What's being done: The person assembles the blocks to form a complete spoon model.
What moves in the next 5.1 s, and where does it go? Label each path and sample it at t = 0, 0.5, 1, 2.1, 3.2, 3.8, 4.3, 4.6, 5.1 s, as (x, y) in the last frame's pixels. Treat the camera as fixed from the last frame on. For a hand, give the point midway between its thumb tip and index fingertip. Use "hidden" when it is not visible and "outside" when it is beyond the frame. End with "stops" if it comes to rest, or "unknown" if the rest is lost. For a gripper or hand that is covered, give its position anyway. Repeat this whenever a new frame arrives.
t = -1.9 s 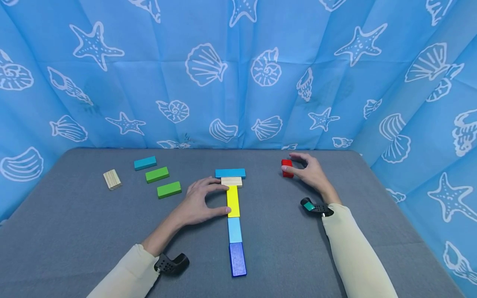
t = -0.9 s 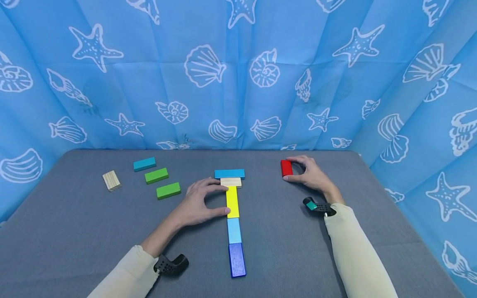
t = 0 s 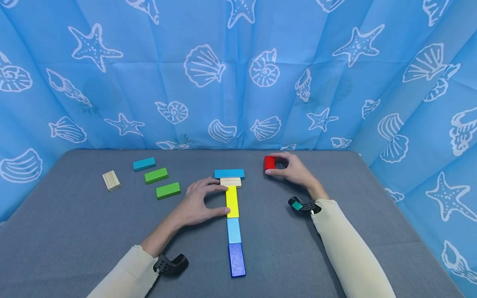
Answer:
red block: (270, 164) (250, 160) (244, 161) stops
right hand: (274, 163) (254, 159) (248, 159) (248, 160) (247, 167) stops

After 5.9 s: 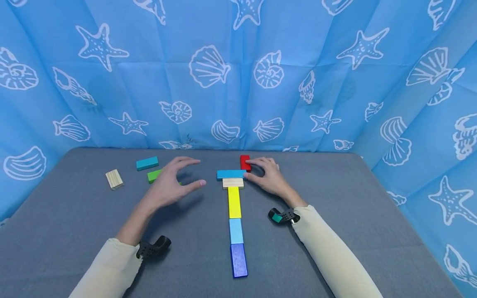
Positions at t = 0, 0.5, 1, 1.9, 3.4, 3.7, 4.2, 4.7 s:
natural wood block: (115, 179) (115, 179) (115, 179) hidden (150, 165) (172, 160) (203, 162) (214, 160)
left hand: (206, 172) (148, 156) (116, 169) unknown

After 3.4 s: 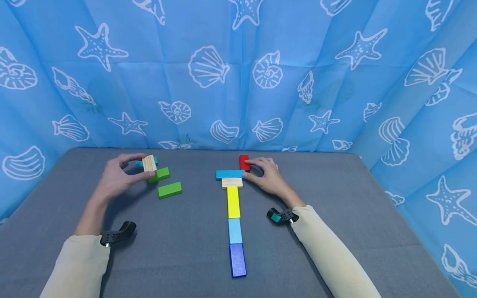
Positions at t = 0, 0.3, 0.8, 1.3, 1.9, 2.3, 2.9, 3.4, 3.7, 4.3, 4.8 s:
natural wood block: (149, 165) (171, 160) (202, 162) (213, 160) stops
left hand: (154, 164) (176, 161) (207, 162) (217, 160) (219, 161) (220, 161) (220, 162) (220, 162) (219, 160) (198, 164) (185, 179)

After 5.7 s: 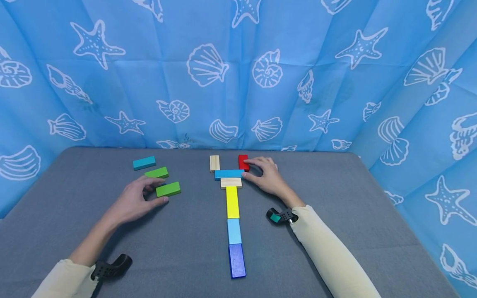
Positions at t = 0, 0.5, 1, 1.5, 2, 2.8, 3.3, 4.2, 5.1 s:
green block: (168, 190) (168, 189) (168, 188) (186, 177) (212, 165) (228, 163) stops
left hand: (171, 190) (170, 191) (172, 189) (188, 179) (214, 166) (231, 163) (233, 164) (232, 165) (224, 162)

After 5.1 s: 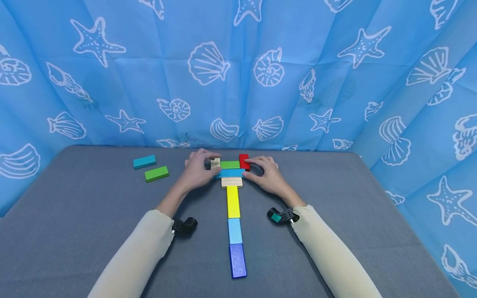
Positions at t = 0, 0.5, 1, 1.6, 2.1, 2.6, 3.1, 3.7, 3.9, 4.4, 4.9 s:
green block: (157, 174) (157, 174) (157, 174) (157, 174) (157, 173) (162, 170) (183, 164) (214, 154) (221, 154) (229, 155) (229, 156)
left hand: (225, 162) (199, 163) (169, 165) (158, 172) (158, 174) (164, 171) (185, 165) (216, 154) (224, 154) (231, 154) (232, 154)

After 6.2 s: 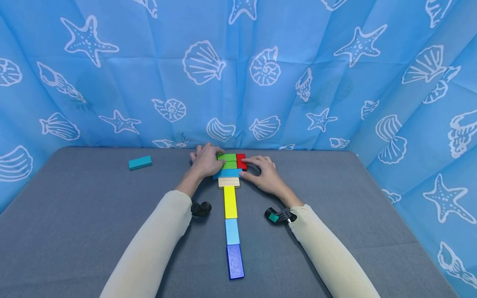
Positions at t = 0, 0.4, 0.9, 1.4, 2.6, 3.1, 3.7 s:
left hand: (229, 156) (222, 153) (196, 154) (165, 154) (139, 162) (139, 163) (146, 156)

